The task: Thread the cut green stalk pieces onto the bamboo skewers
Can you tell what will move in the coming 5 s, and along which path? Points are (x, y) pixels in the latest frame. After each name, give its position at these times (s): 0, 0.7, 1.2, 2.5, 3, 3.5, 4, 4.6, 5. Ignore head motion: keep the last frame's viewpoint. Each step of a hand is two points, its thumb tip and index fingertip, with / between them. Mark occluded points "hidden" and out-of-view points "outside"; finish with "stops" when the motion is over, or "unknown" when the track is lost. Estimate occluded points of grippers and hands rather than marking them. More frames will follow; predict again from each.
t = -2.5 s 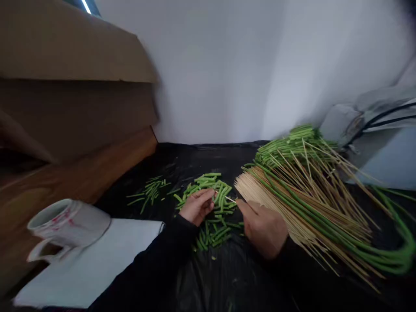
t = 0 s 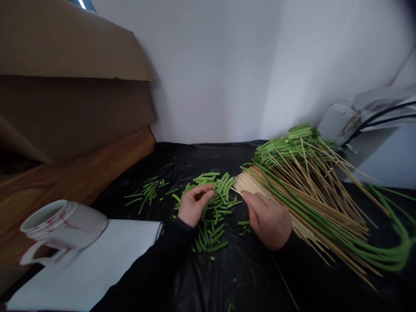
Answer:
bamboo skewer with green stalk pieces: (237, 191) (231, 197) (231, 198) (230, 201) (230, 199) (240, 189) (238, 191) (232, 196) (231, 198)
cut green stalk piece: (209, 190) (209, 190) (209, 191) (215, 196) (214, 194) (223, 179) (221, 181) hidden hidden
left hand: (216, 193)/(214, 186) (211, 188)/(212, 185) (211, 189)/(211, 186) (215, 192)/(214, 194) (222, 198)/(216, 194) (222, 199)/(216, 205) (222, 214)/(216, 217) (207, 188)/(209, 185) (209, 189)/(209, 187)
right hand: (250, 201)/(241, 193) (246, 207)/(237, 198) (246, 208)/(236, 198) (244, 212)/(235, 203) (244, 210)/(235, 201) (253, 199)/(245, 192) (250, 201)/(243, 194) (246, 207)/(237, 197) (244, 208)/(235, 200)

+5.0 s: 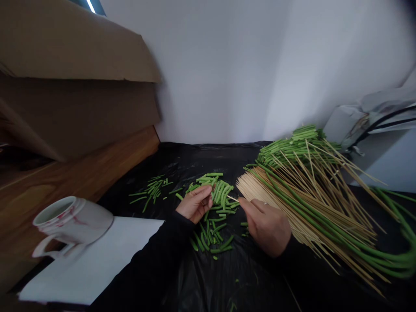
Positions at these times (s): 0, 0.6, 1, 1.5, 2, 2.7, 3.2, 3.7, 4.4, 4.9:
left hand: (213, 189)/(213, 187) (215, 189)/(213, 189) (217, 191)/(214, 191) (216, 188)/(218, 189) (218, 189)/(219, 190) (218, 189)/(219, 191) (228, 199)/(226, 197) (223, 194)/(223, 196) (221, 192)/(222, 195) (224, 196)/(224, 198)
right hand: (248, 209)/(239, 200) (247, 209)/(239, 201) (247, 212)/(238, 203) (245, 210)/(237, 202) (245, 212)/(236, 203) (244, 211)/(235, 202) (242, 212)/(235, 203) (245, 210)/(237, 202) (242, 211)/(235, 202) (239, 212)/(233, 202)

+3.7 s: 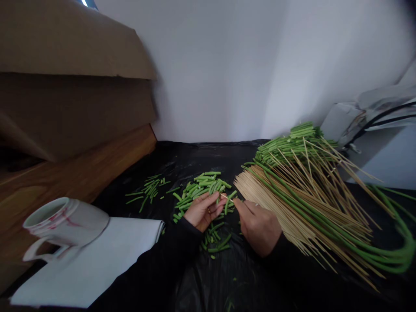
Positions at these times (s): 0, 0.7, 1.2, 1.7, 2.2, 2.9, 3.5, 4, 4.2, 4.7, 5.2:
left hand: (220, 193)/(220, 195) (218, 191)/(219, 194) (221, 195)/(221, 197) (214, 191)/(217, 191) (217, 190)/(219, 190) (212, 191)/(215, 190) (213, 188)/(215, 186) (212, 189)/(212, 187) (212, 189)/(212, 189) stops

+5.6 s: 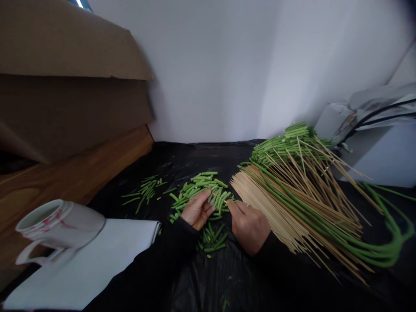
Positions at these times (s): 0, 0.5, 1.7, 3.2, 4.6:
bamboo skewer with green stalk pieces: (224, 200) (223, 199) (236, 192) (229, 201) (228, 202)
cut green stalk piece: (211, 197) (212, 196) (224, 187) hidden hidden
left hand: (211, 191)/(212, 191) (214, 192)/(213, 192) (218, 213)/(216, 214) (208, 190)/(207, 187) (214, 194)/(212, 191)
right hand: (235, 209)/(227, 201) (234, 207)/(228, 202) (246, 199)/(239, 195) (239, 206)/(231, 202) (238, 207)/(231, 203)

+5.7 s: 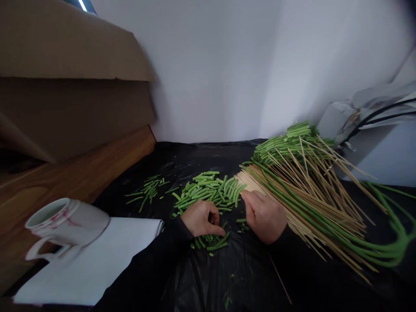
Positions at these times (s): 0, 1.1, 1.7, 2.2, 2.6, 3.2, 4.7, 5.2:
bamboo skewer with green stalk pieces: (239, 192) (232, 198) (231, 200) (231, 202) (230, 202) (229, 203) (283, 146) (302, 147)
cut green stalk piece: hidden (209, 188) (210, 191) (211, 194) (212, 196) (213, 198) hidden hidden
left hand: (227, 235)/(219, 228) (211, 189)/(212, 186) (211, 190)/(212, 187) (213, 192)/(212, 190) (214, 193)/(213, 191) (216, 194)/(214, 193) (199, 180)/(202, 176) (203, 183)/(207, 179)
right hand: (248, 199)/(241, 195) (242, 204)/(235, 199) (241, 206)/(233, 202) (240, 208)/(233, 204) (239, 208)/(233, 204) (239, 209)/(232, 206) (298, 167)/(294, 157) unknown

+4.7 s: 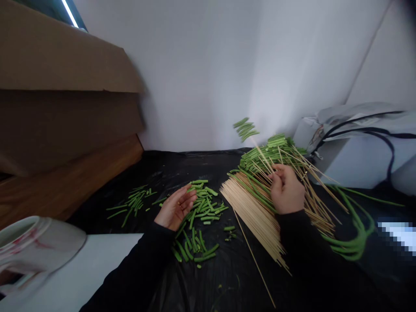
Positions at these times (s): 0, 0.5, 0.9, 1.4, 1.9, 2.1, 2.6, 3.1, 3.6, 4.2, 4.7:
bamboo skewer with green stalk pieces: (263, 157) (279, 158) (294, 159) hidden hidden hidden hidden hidden hidden hidden hidden
bamboo skewer: (252, 255) (252, 255) (252, 255) (252, 255) (255, 263) (235, 216) (242, 201) (229, 192) (215, 204) (214, 209) (215, 209)
left hand: (187, 191)/(191, 186) (191, 193)/(195, 189) (194, 195)/(198, 191) (196, 195)/(199, 193) (196, 195)/(199, 193) (195, 194)/(198, 192) (196, 197)/(194, 209) (196, 222)/(191, 220) (201, 203)/(202, 204) (202, 202)/(204, 202) (202, 202)/(205, 203)

